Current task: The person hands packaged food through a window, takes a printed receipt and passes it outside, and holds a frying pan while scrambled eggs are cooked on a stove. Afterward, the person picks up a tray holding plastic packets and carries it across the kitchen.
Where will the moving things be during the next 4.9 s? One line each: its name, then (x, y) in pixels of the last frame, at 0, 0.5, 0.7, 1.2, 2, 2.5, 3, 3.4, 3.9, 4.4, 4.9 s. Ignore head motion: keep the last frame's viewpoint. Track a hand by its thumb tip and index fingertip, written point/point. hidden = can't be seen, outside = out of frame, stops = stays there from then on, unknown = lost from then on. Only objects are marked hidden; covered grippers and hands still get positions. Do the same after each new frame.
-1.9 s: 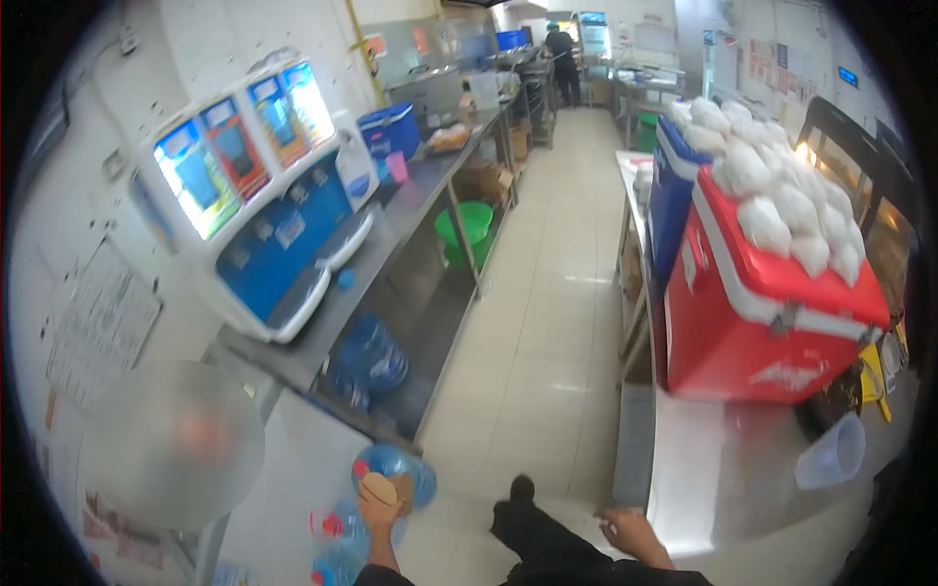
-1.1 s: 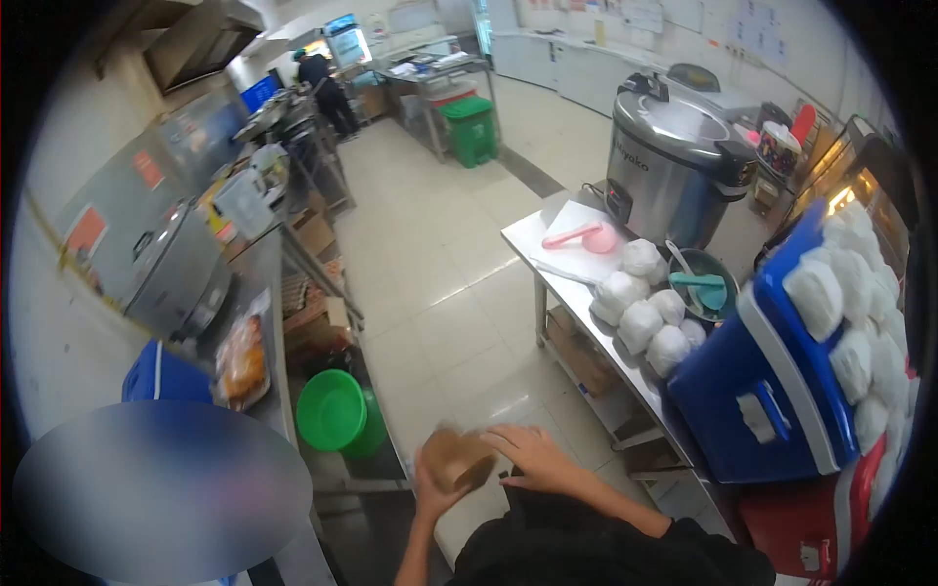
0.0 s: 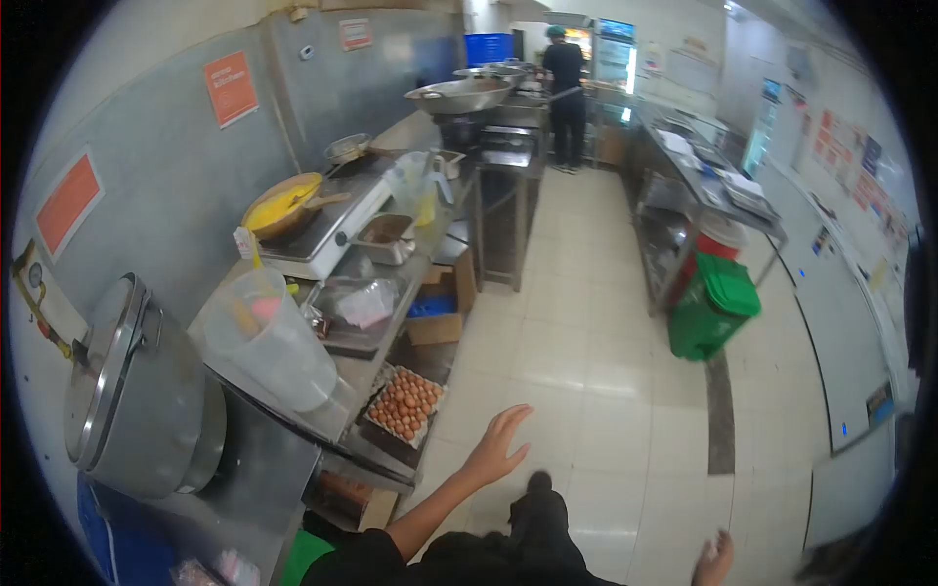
slotted metal spatula: hidden (307, 183) (307, 183) (320, 144) (289, 165) (319, 167) (285, 166) (318, 160) (301, 176) (306, 169) (317, 168)
left hand: (525, 448)/(525, 413) (400, 291)/(392, 284) (361, 236)/(357, 234) (328, 192)/(338, 188) stops
right hand: (707, 547)/(720, 534) (361, 159)/(353, 154) (336, 169)/(328, 162) (334, 124)/(331, 129) (299, 140)/(304, 142) (340, 144)/(334, 151) (291, 142)/(289, 148) (330, 142)/(329, 144) (318, 153)/(315, 159) (321, 147)/(314, 151) (330, 149)/(332, 150)

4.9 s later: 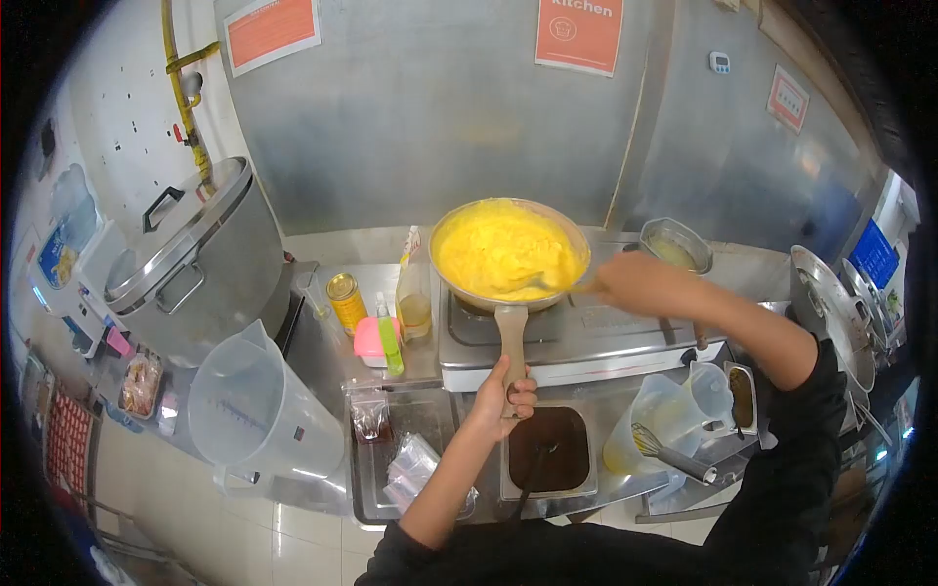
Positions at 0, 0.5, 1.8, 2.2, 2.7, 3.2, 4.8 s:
slotted metal spatula: (557, 287) (547, 237) (610, 246) (531, 266) (474, 252) (581, 240) (557, 264)
right hand: (596, 293)/(602, 293) (581, 208)/(575, 205) (655, 191)/(647, 200) (606, 245)/(592, 256) (508, 260)/(508, 259) (649, 233)/(645, 229) (596, 277)/(590, 276)

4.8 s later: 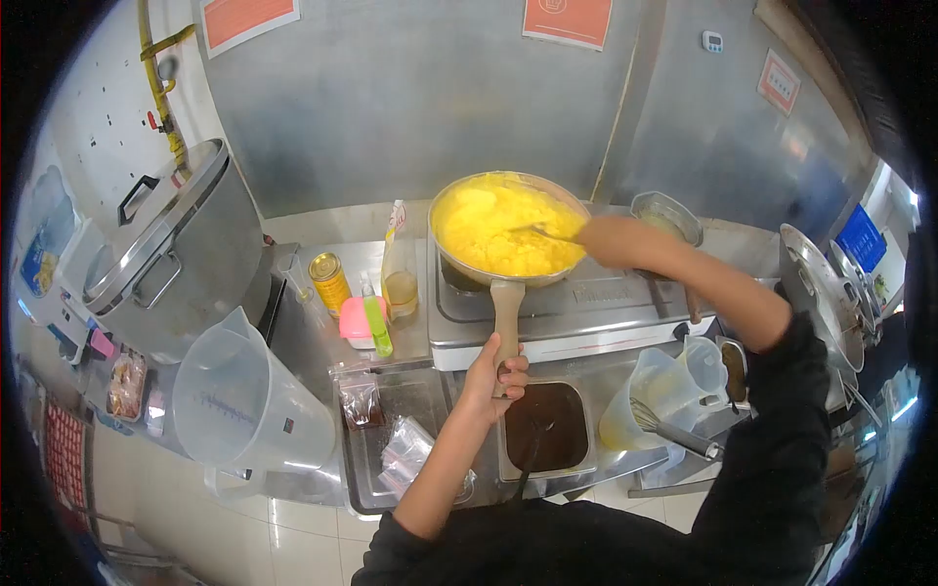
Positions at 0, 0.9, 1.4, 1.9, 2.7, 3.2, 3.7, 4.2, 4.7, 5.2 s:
slotted metal spatula: (553, 236) (540, 238) (574, 225) (542, 189) (596, 226) (501, 226) (542, 187) (517, 256) (556, 237) (542, 225)
right hand: (593, 249)/(586, 248) (593, 241)/(574, 234) (604, 250)/(604, 248) (611, 209)/(590, 192) (650, 173)/(638, 179) (560, 220)/(554, 233) (585, 187)/(582, 184) (565, 273)/(564, 272) (603, 252)/(577, 243) (584, 243)/(570, 239)

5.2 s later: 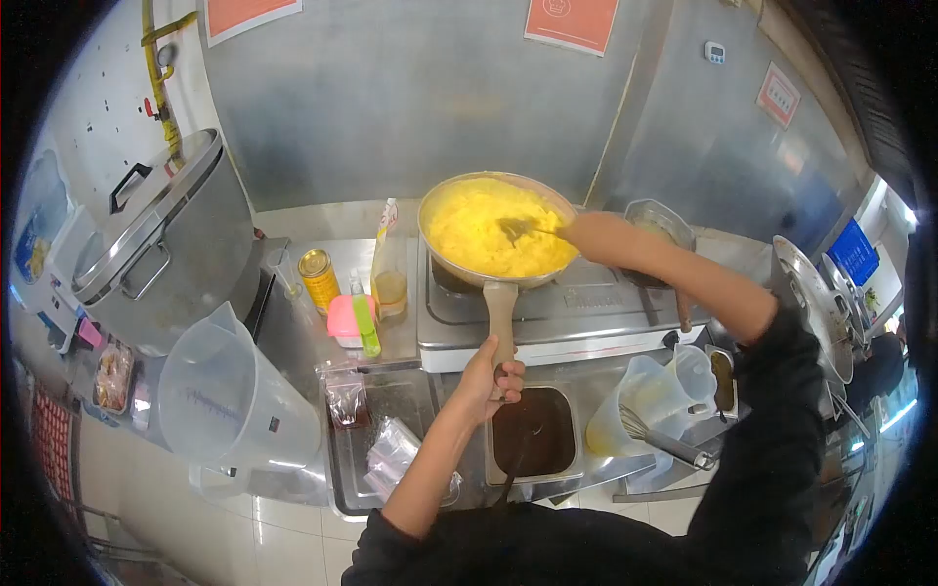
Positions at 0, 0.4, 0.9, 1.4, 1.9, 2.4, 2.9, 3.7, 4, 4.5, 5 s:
beige frying pan with scrambled eggs: (500, 231) (501, 231) (501, 230) (506, 236) (505, 232) (509, 233) (502, 235) (506, 231) (512, 228) (491, 232) (459, 239)
slotted metal spatula: (536, 229) (528, 233) (565, 274) (555, 203) (539, 266) (590, 249) (553, 214) (542, 185) (576, 183) (528, 210) (515, 232)
right hand: (579, 248)/(564, 244) (597, 224)/(572, 219) (630, 284)/(605, 276) (605, 196)/(593, 199) (597, 281)/(582, 272) (638, 220)/(624, 216) (581, 176)/(585, 167) (593, 187)/(590, 189) (613, 148)/(611, 150) (572, 253)/(565, 245) (546, 260)/(547, 260)

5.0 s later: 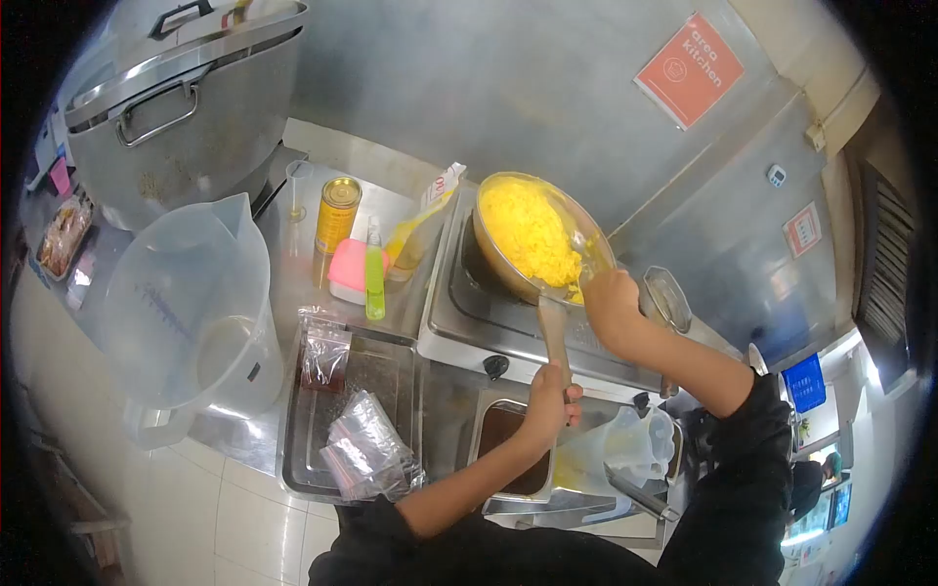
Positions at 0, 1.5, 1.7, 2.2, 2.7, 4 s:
beige frying pan with scrambled eggs: (542, 242) (579, 248) (587, 250) (595, 254) (591, 255) (578, 259)
slotted metal spatula: (583, 256) (611, 247) (621, 241) (623, 243) (613, 245) (591, 200)
left hand: (556, 359)/(568, 376) (553, 355)/(564, 377) (551, 355)/(563, 378) (553, 350)/(564, 372) (558, 354)/(570, 374) (540, 342)/(541, 371)
right hand: (603, 295)/(601, 294) (633, 279)/(632, 278) (638, 278)/(637, 276) (639, 278)/(637, 280) (621, 277)/(616, 275) (643, 212)/(634, 200)

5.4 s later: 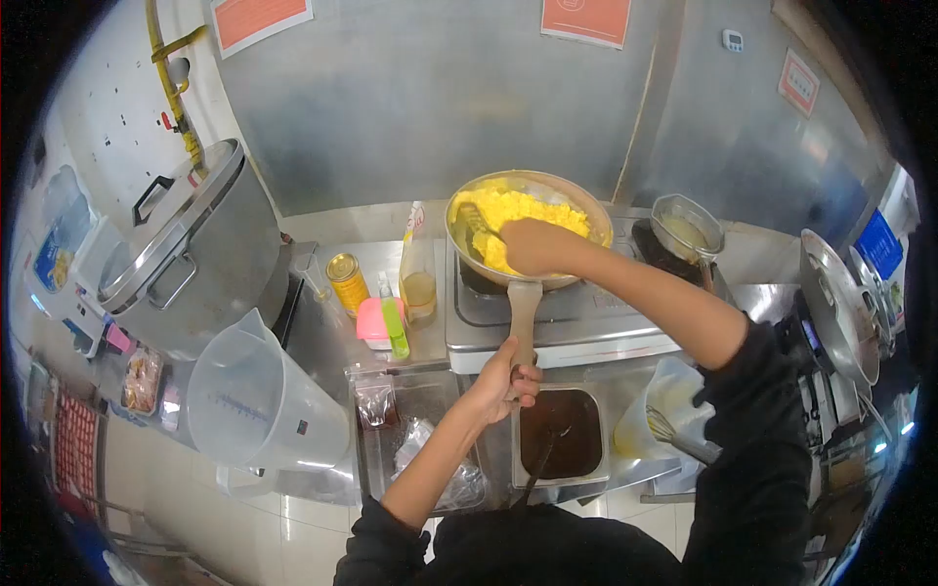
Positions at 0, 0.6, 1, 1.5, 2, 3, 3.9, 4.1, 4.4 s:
beige frying pan with scrambled eggs: (528, 231) (523, 235) (527, 237) (528, 233) (525, 225) (532, 229) (526, 218) (527, 212) (525, 207)
slotted metal spatula: (482, 226) (561, 264) (560, 206) (560, 215) (602, 204) (614, 249) (607, 185) (592, 175) (563, 154)
right hand: (515, 253)/(515, 252) (634, 269)/(629, 262) (602, 191)/(609, 190) (594, 206)/(599, 207) (653, 180)/(658, 187) (707, 263)/(683, 252) (648, 165)/(651, 164) (630, 157)/(632, 158) (581, 139)/(572, 141)

